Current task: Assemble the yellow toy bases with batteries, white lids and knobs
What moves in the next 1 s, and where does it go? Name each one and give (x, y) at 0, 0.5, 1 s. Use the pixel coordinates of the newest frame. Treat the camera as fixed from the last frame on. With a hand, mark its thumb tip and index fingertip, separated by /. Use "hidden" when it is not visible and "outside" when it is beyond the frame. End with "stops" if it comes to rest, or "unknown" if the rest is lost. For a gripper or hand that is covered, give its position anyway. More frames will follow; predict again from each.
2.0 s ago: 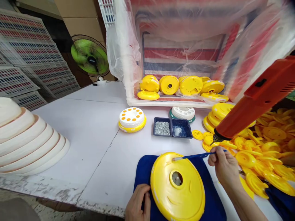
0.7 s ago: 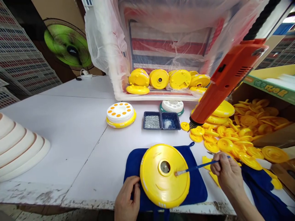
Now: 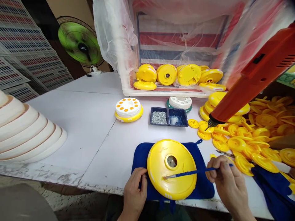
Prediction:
blue-handled brush: (197, 172) (201, 175) (213, 162)
right hand: (222, 161)/(216, 168) (225, 163)/(221, 172) (240, 158)/(234, 164)

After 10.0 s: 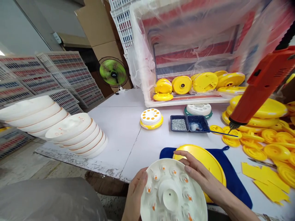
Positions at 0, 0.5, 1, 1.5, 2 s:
white lid with orange dots: (171, 193) (167, 183) (172, 196) (163, 179) (171, 183)
left hand: (148, 170)/(154, 166) (141, 170)/(150, 164) (153, 164)/(160, 163) (138, 166)/(147, 159) (144, 179)/(148, 169)
right hand: (184, 164)/(176, 155) (184, 157)/(174, 154) (180, 163)/(171, 156) (183, 157)/(175, 152) (187, 152)/(179, 148)

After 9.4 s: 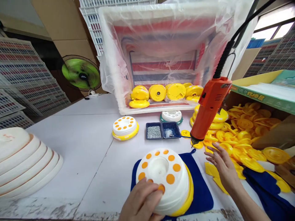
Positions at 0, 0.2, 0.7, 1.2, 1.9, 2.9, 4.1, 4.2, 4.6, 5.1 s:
yellow round toy base: (187, 198) (187, 198) (187, 198) (187, 198) (187, 198) (187, 198) (164, 204) (160, 204) (130, 192) (106, 179)
white lid with orange dots: (161, 172) (169, 170) (173, 171) (172, 173) (172, 176) (171, 175) (170, 177) (171, 179) (128, 167) (105, 160)
left hand: (157, 203)/(166, 194) (162, 198)/(172, 191) (157, 193)/(155, 172) (153, 163)/(147, 153) (151, 163)/(147, 156) (149, 157)/(145, 154) (146, 178)/(148, 173) (144, 178)/(147, 173) (108, 177)/(112, 174) (82, 174)/(86, 170)
right hand: (213, 150)/(211, 145) (218, 161)/(214, 155) (203, 167)/(199, 157) (192, 176)/(190, 157) (194, 186)/(194, 165) (192, 184)/(192, 164) (194, 179)/(191, 167) (192, 180)/(190, 166) (151, 160)/(150, 150) (132, 151)/(128, 142)

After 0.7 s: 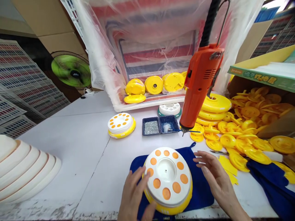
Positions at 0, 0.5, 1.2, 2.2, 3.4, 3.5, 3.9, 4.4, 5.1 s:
yellow round toy base: (173, 209) (173, 209) (173, 209) (173, 209) (158, 207) (154, 207) (122, 197) (101, 181) (116, 163)
white lid with orange dots: (166, 174) (167, 174) (167, 177) (167, 175) (167, 176) (168, 178) (123, 168) (100, 161) (100, 156)
left hand: (150, 196)/(149, 173) (148, 163)/(143, 151) (146, 163)/(143, 154) (144, 157)/(142, 152) (142, 177)/(146, 171) (140, 177)/(144, 171) (104, 178)/(109, 173) (79, 176)/(84, 170) (108, 120)/(113, 126)
right hand: (203, 164)/(199, 153) (190, 174)/(189, 154) (193, 184)/(192, 161) (191, 182)/(191, 161) (193, 176)/(191, 162) (192, 176)/(189, 161) (148, 158)/(147, 147) (129, 149)/(125, 140) (126, 119)/(127, 119)

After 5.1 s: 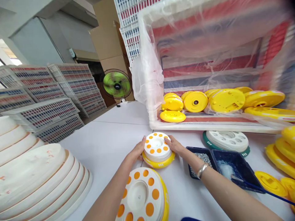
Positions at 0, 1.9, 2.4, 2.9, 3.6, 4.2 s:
yellow toy base with white dotted lid: (158, 149) hidden hidden outside outside outside
right hand: (164, 138)/(165, 137) outside outside/(294, 182) outside outside outside

